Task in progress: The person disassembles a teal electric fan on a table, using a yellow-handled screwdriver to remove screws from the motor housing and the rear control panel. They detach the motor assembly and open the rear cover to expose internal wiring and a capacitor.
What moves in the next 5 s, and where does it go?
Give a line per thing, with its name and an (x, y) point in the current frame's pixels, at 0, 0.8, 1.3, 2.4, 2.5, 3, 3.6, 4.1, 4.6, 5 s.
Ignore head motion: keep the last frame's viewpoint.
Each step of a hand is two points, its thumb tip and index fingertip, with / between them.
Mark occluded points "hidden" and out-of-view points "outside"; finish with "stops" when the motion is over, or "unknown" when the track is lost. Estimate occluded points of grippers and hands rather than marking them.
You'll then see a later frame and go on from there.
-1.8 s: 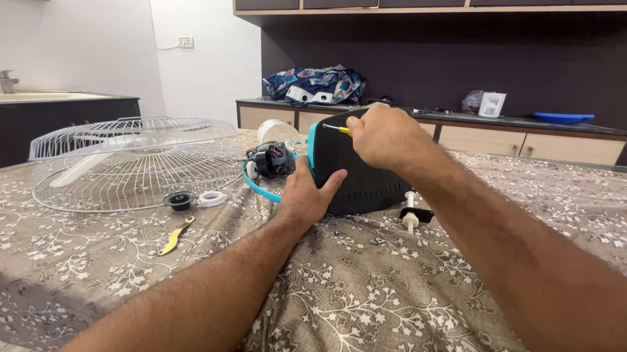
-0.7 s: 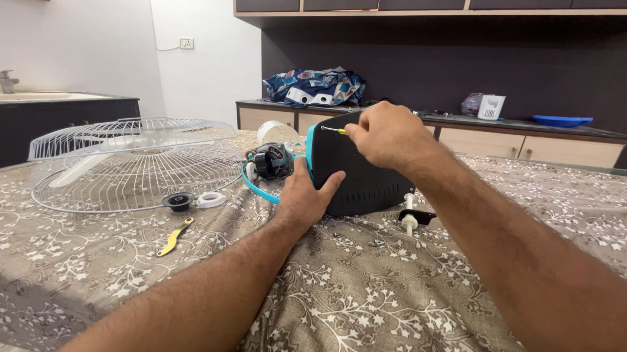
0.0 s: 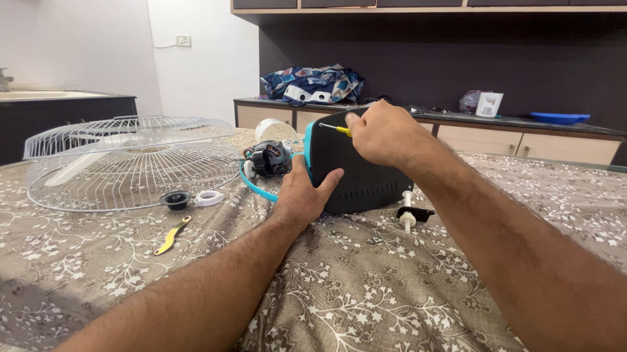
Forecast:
yellow-handled screwdriver: (343, 130) (345, 123) (348, 125) (327, 121) (328, 117) (351, 102) (434, 165) (372, 189) (423, 158) (412, 202)
black fan base cover: (359, 175) (362, 167) (362, 170) (366, 177) (366, 176) (363, 163) (350, 156) (341, 159) stops
teal fan body with motor: (309, 153) (310, 152) (309, 152) (313, 151) (312, 149) (311, 149) (295, 145) (267, 151) stops
left hand: (342, 174)/(308, 163) (343, 175)/(307, 164) (342, 174)/(307, 164) (346, 175)/(310, 166) (345, 175)/(311, 167) (343, 174)/(308, 163) (324, 160)/(299, 152) (307, 160)/(289, 155) (318, 169)/(288, 161) (317, 170)/(287, 161)
right hand: (349, 121)/(365, 143) (345, 115)/(362, 135) (341, 130)/(361, 135) (327, 128)/(335, 119) (323, 124)/(336, 121) (346, 110)/(349, 104) (426, 172)/(424, 176) (371, 197)/(363, 198) (414, 165)/(413, 163) (411, 207)/(421, 213)

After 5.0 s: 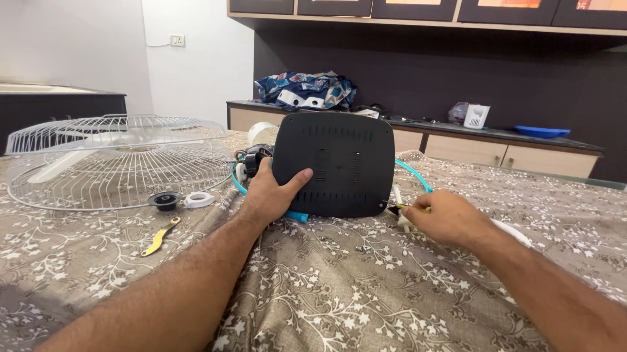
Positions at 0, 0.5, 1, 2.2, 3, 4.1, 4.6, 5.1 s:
teal fan body with motor: (259, 156) (259, 156) (259, 156) (261, 148) (258, 148) (257, 145) (291, 213) (291, 211)
left hand: (309, 173)/(280, 164) (310, 172)/(280, 164) (309, 172)/(280, 164) (353, 169)/(347, 107) (351, 168)/(349, 109) stops
right hand: (401, 211)/(410, 217) (406, 208)/(414, 226) (410, 204)/(415, 229) (403, 207)/(407, 234) (400, 201)/(411, 229) (401, 209)/(407, 227) (399, 213)/(413, 218) (391, 209)/(409, 216)

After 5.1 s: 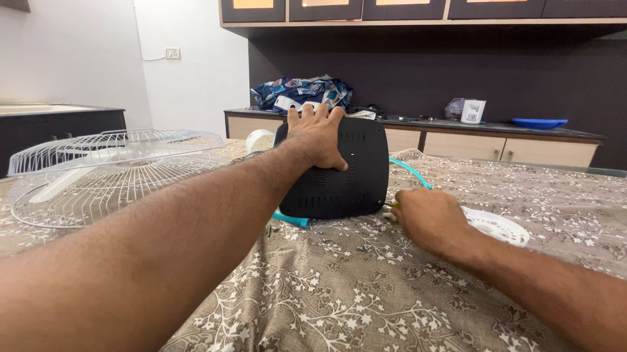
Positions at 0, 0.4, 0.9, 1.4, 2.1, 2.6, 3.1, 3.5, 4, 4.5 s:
yellow-handled screwdriver: (395, 206) (399, 206) (398, 206) (398, 207) (397, 207) (417, 194) (380, 195) stops
black fan base cover: (333, 173) (334, 173) (334, 174) (335, 174) (334, 173) (334, 174) (335, 174) (333, 166) (327, 160) (326, 158)
teal fan body with motor: (291, 219) (292, 219) (292, 220) (293, 220) (292, 220) (292, 220) (291, 220) (260, 160) stops
left hand: (345, 171)/(342, 114) (345, 171)/(342, 116) (345, 172)/(342, 116) (345, 172)/(342, 115) (345, 173)/(342, 115) (345, 173)/(341, 117) (347, 173)/(342, 115) (352, 188)/(371, 143) (360, 209)/(377, 180) (360, 209)/(379, 178)
right hand: (390, 212)/(409, 217) (393, 211)/(414, 221) (395, 208)/(415, 222) (395, 206)/(418, 222) (395, 208)/(416, 222) (401, 211)/(421, 210) (381, 205)/(389, 201) (381, 207)/(390, 201) (380, 205)/(387, 196) (381, 206)/(387, 194)

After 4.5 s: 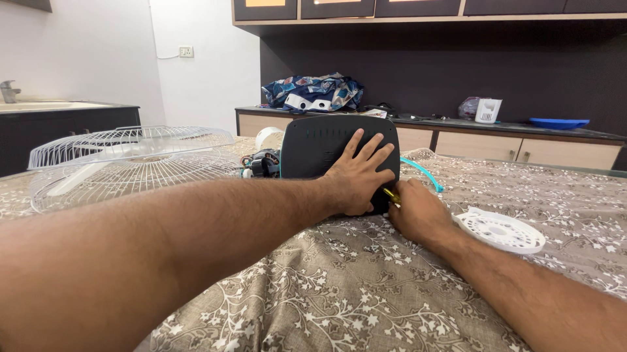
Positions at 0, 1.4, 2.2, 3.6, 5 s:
yellow-handled screwdriver: (391, 196) (423, 157) (417, 176) (586, 145) (361, 194)
black fan base cover: (335, 156) (336, 170) (342, 167) (487, 124) (495, 208)
teal fan body with motor: (267, 162) (279, 191) (292, 216) (322, 158) (339, 171)
left hand: (368, 208)/(388, 177) (313, 135)/(309, 119) (319, 138)/(312, 114) (429, 162)/(432, 135) (337, 167)/(339, 176)
right hand: (389, 206)/(396, 194) (417, 156)/(417, 150) (403, 175)/(404, 169) (556, 143)/(549, 143) (366, 200)/(367, 211)

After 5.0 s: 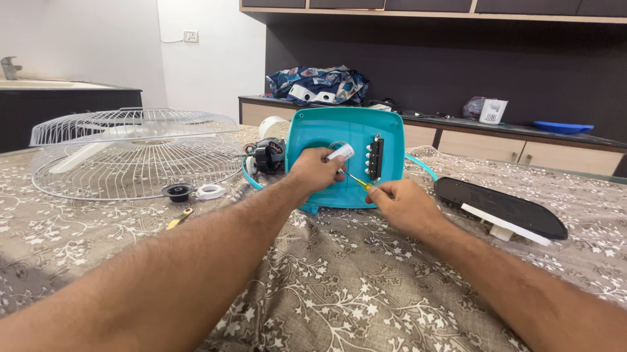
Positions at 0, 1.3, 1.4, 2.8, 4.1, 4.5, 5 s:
right hand: (371, 192)/(370, 203) (365, 190)/(375, 204) (363, 191)/(377, 200) (367, 179)/(363, 199) (363, 179)/(359, 193) (359, 194)/(369, 199) (355, 188)/(353, 205)

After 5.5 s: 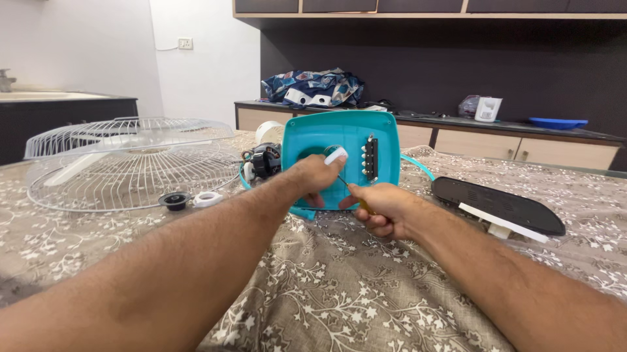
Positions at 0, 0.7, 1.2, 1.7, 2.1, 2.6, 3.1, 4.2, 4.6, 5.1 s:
yellow-handled screwdriver: (361, 201) (350, 185) (346, 188) (373, 201) (372, 193) (377, 189) (374, 192) (369, 184) stops
left hand: (341, 160)/(324, 173) (346, 153)/(322, 174) (350, 153)/(326, 172) (357, 166)/(340, 170) (318, 134)/(282, 123) (310, 177)/(302, 172) stops
right hand: (353, 187)/(345, 209) (352, 196)/(365, 206) (351, 185)/(346, 200) (376, 205)/(381, 216) (375, 199)/(382, 208) (383, 190)/(385, 205) (384, 190)/(379, 212) (372, 192)/(392, 199) (370, 182)/(388, 190) (369, 186)/(388, 191)

